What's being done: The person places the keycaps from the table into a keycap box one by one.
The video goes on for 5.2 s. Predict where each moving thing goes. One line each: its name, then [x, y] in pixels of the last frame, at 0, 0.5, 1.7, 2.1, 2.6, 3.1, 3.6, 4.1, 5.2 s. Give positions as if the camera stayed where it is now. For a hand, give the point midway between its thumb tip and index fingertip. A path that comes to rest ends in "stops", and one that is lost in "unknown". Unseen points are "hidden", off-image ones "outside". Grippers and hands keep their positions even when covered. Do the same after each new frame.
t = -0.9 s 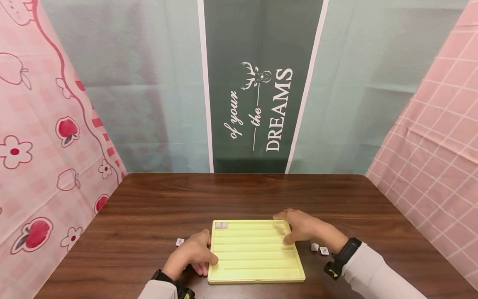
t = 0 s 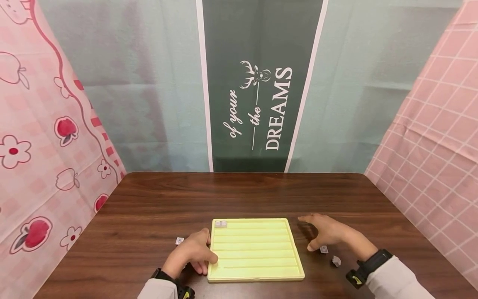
small white keycap: [314, 246] [314, 246] [312, 242] [312, 230] [315, 219] [316, 222] [309, 220] [306, 216] [300, 219]
right hand: [309, 237] [312, 244] [317, 246] [318, 235] [316, 228] [320, 226] [313, 224] [311, 219] [306, 222]

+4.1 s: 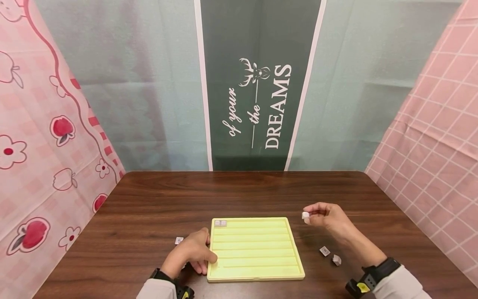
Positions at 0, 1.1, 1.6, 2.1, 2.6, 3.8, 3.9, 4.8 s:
small white keycap: [305, 216] [300, 218] [285, 218] [275, 217] [264, 219] [249, 223] [248, 222] [241, 221]
right hand: [311, 219] [305, 222] [291, 223] [281, 221] [271, 224] [254, 228] [253, 227] [247, 227]

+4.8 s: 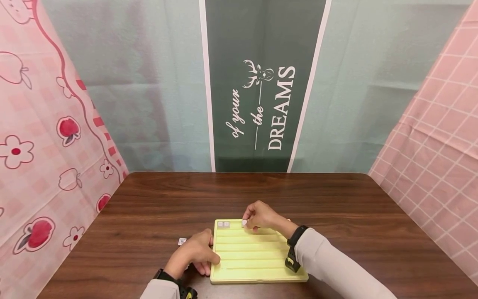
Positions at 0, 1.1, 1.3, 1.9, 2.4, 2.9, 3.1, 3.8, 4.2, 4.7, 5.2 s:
small white keycap: [244, 223] [233, 224] stops
right hand: [250, 228] [239, 230] [238, 229] [238, 229] [238, 229] [241, 225] [243, 226] [256, 233] [258, 232] [272, 233] [285, 235]

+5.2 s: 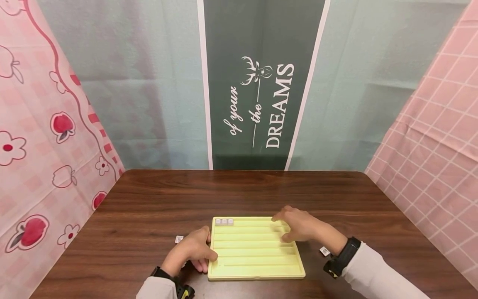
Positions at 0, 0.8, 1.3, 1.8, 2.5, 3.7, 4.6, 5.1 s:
small white keycap: [325, 251] [325, 251] [325, 251] [325, 251] [324, 250] [323, 248] [324, 235] [322, 235]
right hand: [282, 233] [300, 241] [309, 246] [318, 252] [326, 259] [330, 255] [329, 237] [327, 239]

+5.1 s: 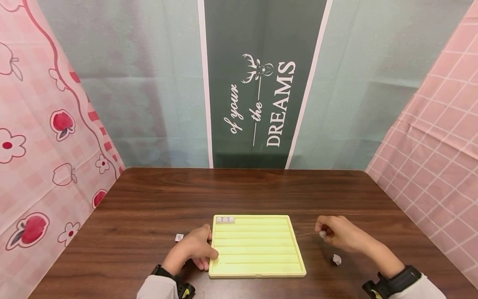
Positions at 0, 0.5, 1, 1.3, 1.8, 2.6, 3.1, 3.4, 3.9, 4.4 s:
small white keycap: [323, 234] [323, 236] [319, 237] [313, 233] [307, 224] [305, 226] [298, 224] [293, 221] [285, 219] [276, 218]
right hand: [328, 238] [328, 239] [324, 243] [320, 238] [314, 227] [312, 229] [305, 228] [300, 225] [292, 224] [282, 223]

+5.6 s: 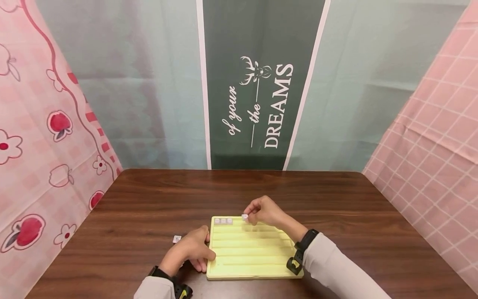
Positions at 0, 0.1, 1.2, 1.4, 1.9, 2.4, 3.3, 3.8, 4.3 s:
right hand: [251, 222] [249, 223] [241, 227] [240, 226] [241, 223] [243, 227] [241, 221] [241, 221] [241, 215]

